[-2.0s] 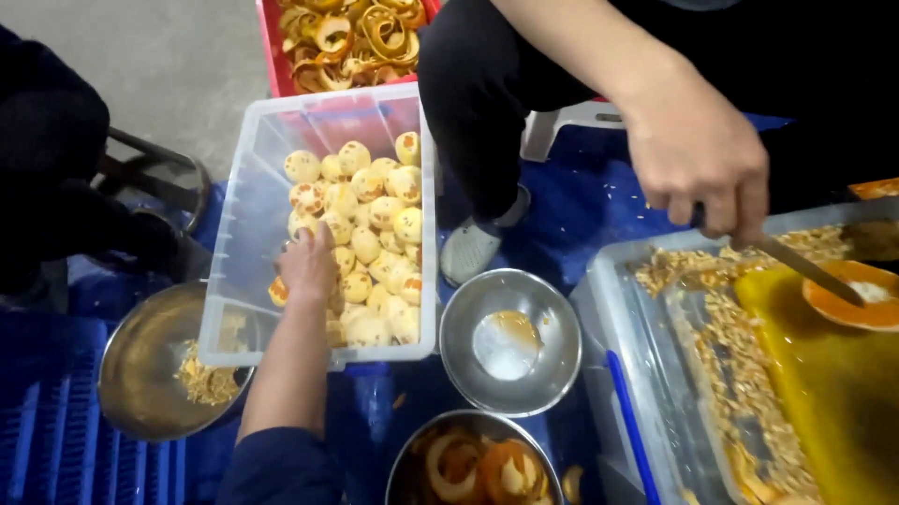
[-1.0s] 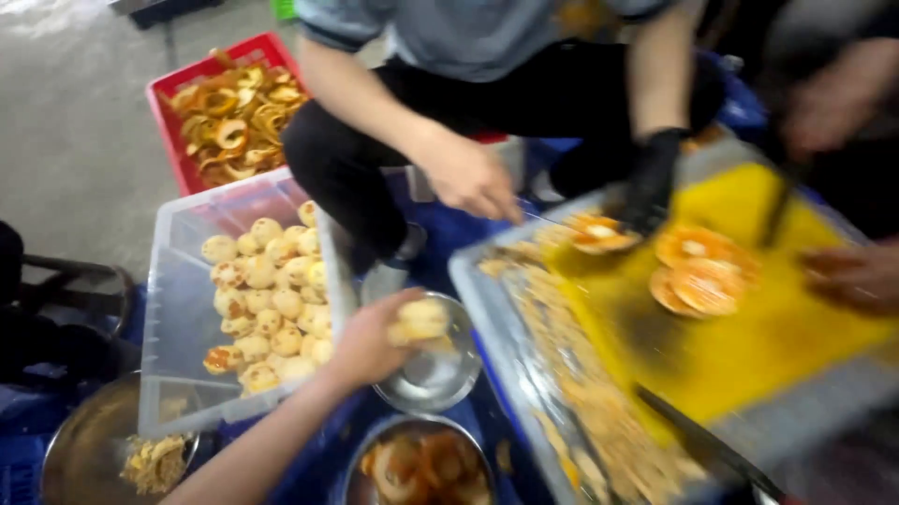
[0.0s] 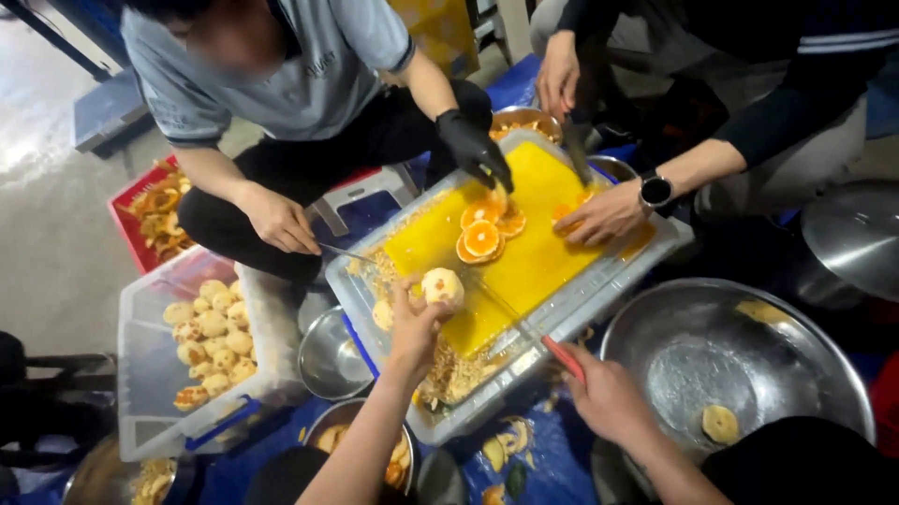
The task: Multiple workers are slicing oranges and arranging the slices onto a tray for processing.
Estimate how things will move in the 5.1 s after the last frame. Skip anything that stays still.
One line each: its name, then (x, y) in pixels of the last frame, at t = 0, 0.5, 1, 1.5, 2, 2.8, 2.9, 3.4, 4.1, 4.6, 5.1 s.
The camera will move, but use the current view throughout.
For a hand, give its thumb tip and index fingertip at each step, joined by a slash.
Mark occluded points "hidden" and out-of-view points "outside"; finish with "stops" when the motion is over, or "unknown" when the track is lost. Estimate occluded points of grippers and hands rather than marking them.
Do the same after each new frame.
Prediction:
red-handled knife: (531, 334) (497, 363) (494, 363) (491, 373) (492, 380) (528, 402) (585, 411) (513, 336) (505, 346) (499, 328) (498, 348)
peeled orange: (441, 288) (411, 277) (412, 277) (419, 275) (427, 275) (438, 284) (442, 289) (462, 306) stops
left hand: (446, 305)/(421, 276) (423, 286)/(401, 263) (423, 286)/(399, 265) (431, 283)/(409, 263) (437, 283)/(416, 262) (451, 294)/(430, 272) (456, 299)/(435, 277) (475, 315)/(462, 298) (476, 315)/(462, 296) (467, 318)/(459, 297) (469, 317)/(457, 300)
right hand: (571, 373)/(558, 341) (552, 407)/(529, 372) (547, 405)/(524, 370) (537, 406)/(519, 371) (543, 429)/(520, 389) (586, 449)/(560, 410) (601, 440)/(581, 396) (556, 409)/(544, 358) (534, 401)/(522, 353) (532, 397)/(523, 347) (530, 416)/(520, 365)

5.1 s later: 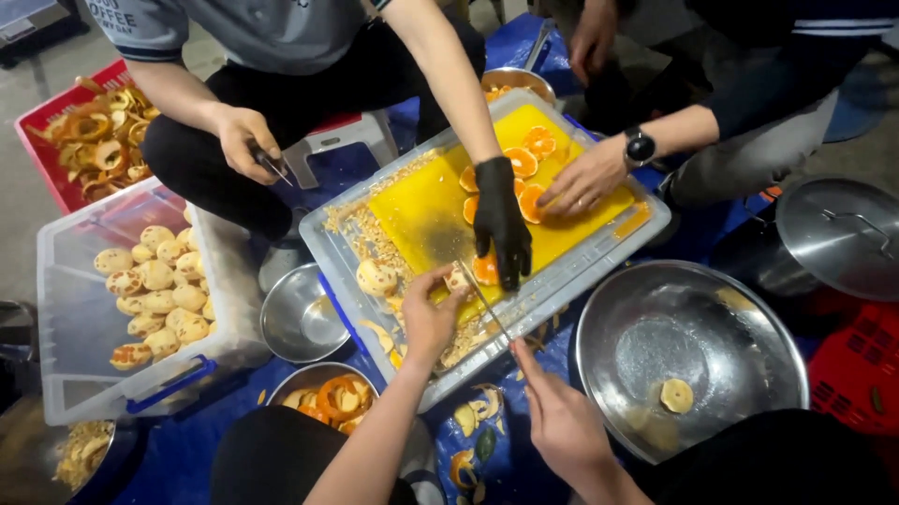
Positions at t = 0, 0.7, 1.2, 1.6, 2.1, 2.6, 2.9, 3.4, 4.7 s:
red-handled knife: (497, 321) (492, 323) (492, 310) (491, 320) (482, 317) (487, 308) (515, 330) (489, 366) hidden
peeled orange: (458, 281) (456, 281) (458, 283) (456, 283) (454, 287) (441, 285) (433, 294) (406, 327) (410, 304)
left hand: (466, 288)/(453, 269) (463, 287)/(451, 270) (459, 290)/(455, 272) (461, 290)/(452, 271) (459, 291)/(452, 274) (456, 292)/(437, 269) (438, 311)/(436, 275) (407, 341)/(400, 307) (423, 304)/(417, 294)
right hand: (528, 390)/(519, 339) (523, 384)/(511, 339) (520, 373)/(515, 321) (522, 391)/(514, 337) (509, 382)/(499, 328) (518, 358)/(506, 310) (558, 371)/(540, 333) (539, 402)/(516, 363) unknown

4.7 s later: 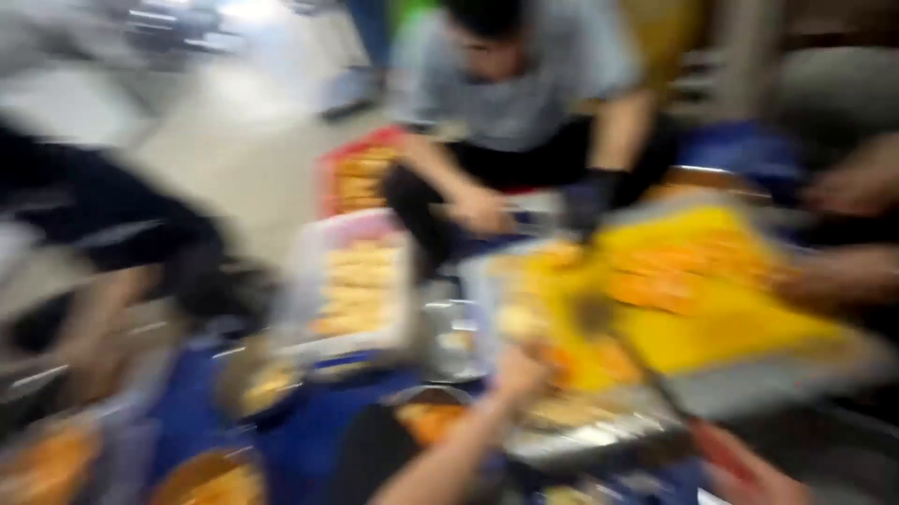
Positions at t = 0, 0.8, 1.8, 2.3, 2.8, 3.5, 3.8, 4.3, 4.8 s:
red-handled knife: hidden (774, 426) (670, 443) (672, 443) (677, 439) (670, 441) (671, 436) (670, 454) (660, 454)
peeled orange: (551, 365) (687, 325) stops
orange slice: (615, 361) (615, 361) (573, 373) (571, 367) (577, 359) (581, 374) stops
left hand: (563, 370)/(559, 358) (618, 385)/(614, 357) (573, 378)/(585, 353) (565, 373)/(580, 345) (563, 370)/(580, 352) (568, 374)/(586, 358) (565, 373)/(585, 359) (568, 375)/(586, 359) (550, 374)/(585, 362)

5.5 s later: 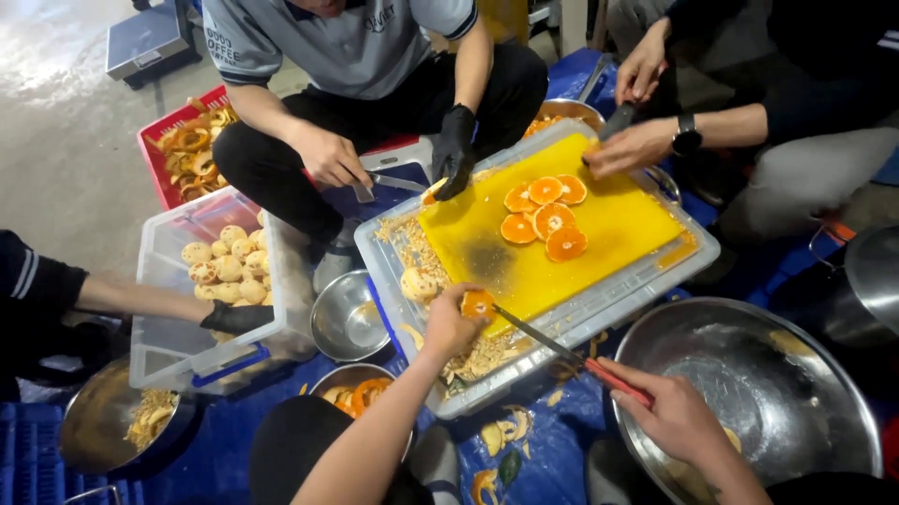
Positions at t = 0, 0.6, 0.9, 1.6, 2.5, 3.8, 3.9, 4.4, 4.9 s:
red-handled knife: (570, 356) (574, 359) (576, 362) (587, 360) (568, 366) (573, 376) (589, 357) (585, 372) (580, 348)
orange slice: (478, 304) (479, 306) (481, 306) (482, 306) (480, 307) (486, 300) (500, 295) (478, 283) (482, 290)
left hand: (489, 317)/(483, 289) (488, 317)/(494, 292) (485, 317)/(493, 294) (476, 319)/(491, 294) (481, 314)/(489, 294) (478, 305)/(486, 291) (494, 304)/(490, 288) (483, 279)/(482, 288) (482, 290)/(482, 283)
right hand: (618, 392)/(601, 357) (627, 397)/(609, 364) (631, 401)/(610, 367) (636, 395)/(614, 359) (626, 407)/(596, 379) (621, 408)/(603, 387) (634, 400)/(617, 376) (638, 408)/(618, 377) (630, 395)/(617, 356)

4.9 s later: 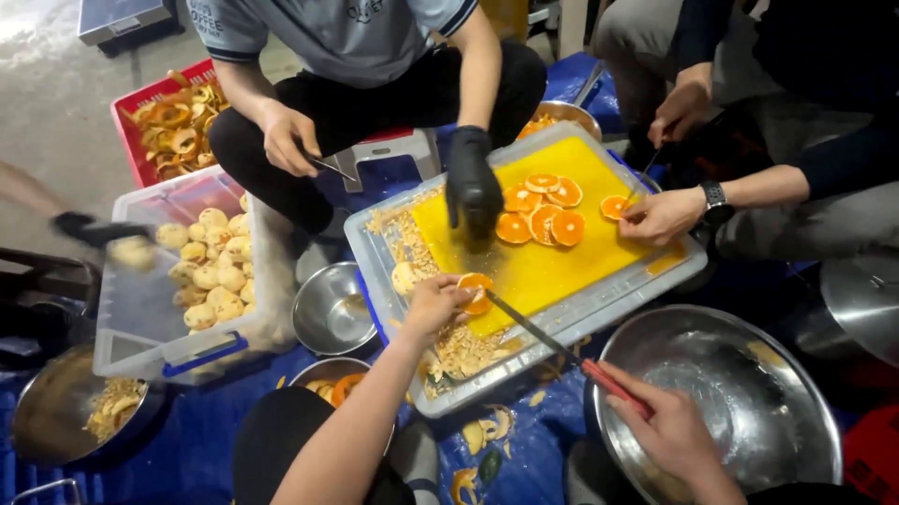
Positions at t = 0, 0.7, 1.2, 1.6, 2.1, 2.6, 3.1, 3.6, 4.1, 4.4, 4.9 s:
red-handled knife: (566, 353) (560, 356) (540, 374) (544, 369) (556, 364) (539, 386) (549, 360) (561, 345) (529, 348) (519, 336) (517, 336)
peeled orange: (406, 278) (406, 278) (406, 278) (406, 278) (406, 278) (406, 278) (407, 278) (485, 305) (483, 300) (486, 300) (484, 293)
orange slice: (475, 292) (482, 301) (476, 314) (466, 319) (470, 320) (479, 240) (444, 212) stops
left hand: (473, 291)/(472, 284) (471, 311)/(481, 283) (464, 320)/(476, 293) (454, 324)/(466, 294) (455, 322)/(468, 296) (471, 251)/(473, 231) (425, 295)/(410, 262) (496, 317)/(494, 281) (496, 314)/(480, 286) (499, 314)/(483, 292) (492, 311)/(479, 284)
right hand: (614, 401)/(603, 362) (608, 403)/(593, 364) (580, 424)/(564, 381) (582, 427)/(576, 385) (589, 421)/(587, 381) (589, 435)/(565, 398) (591, 412)/(579, 374) (591, 408)/(589, 363) (564, 421)/(557, 371) (548, 402)/(540, 351) (533, 390)/(529, 340)

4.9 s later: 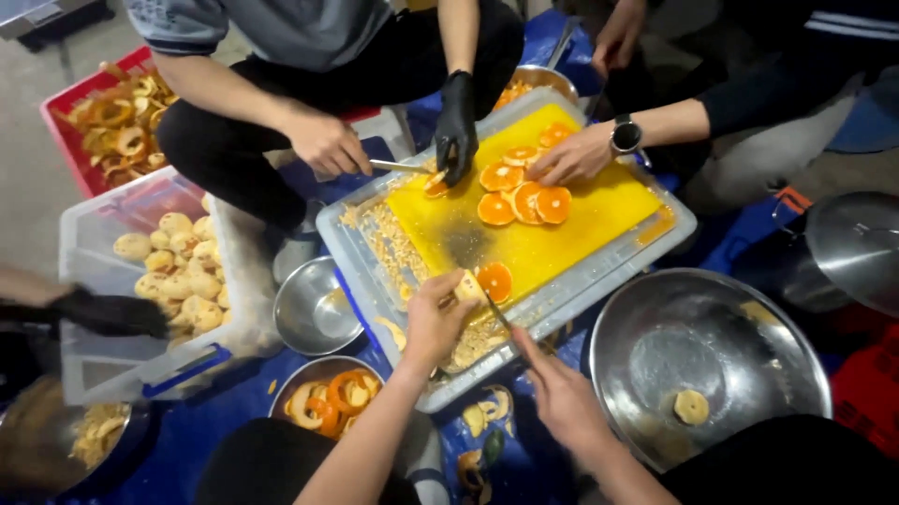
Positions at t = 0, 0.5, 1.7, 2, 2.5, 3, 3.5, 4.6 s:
red-handled knife: (506, 325) (505, 331) (502, 326) (500, 329) (492, 328) (492, 341) (543, 304) (600, 317)
peeled orange: (468, 288) (466, 290) (464, 289) (466, 288) (464, 290) (463, 293) (422, 295) (472, 186)
left hand: (478, 303)/(462, 274) (474, 300)/(458, 278) (462, 300)/(452, 281) (462, 299)/(453, 282) (460, 303)/(454, 289) (465, 304)/(455, 289) (431, 310)/(415, 286) (495, 279)/(491, 263)
right hand: (527, 379)/(519, 330) (544, 403)/(532, 352) (535, 395)/(527, 345) (536, 398)/(526, 346) (522, 390)/(512, 336) (517, 391)/(508, 342) (577, 372)/(569, 317) (635, 370)/(622, 323)

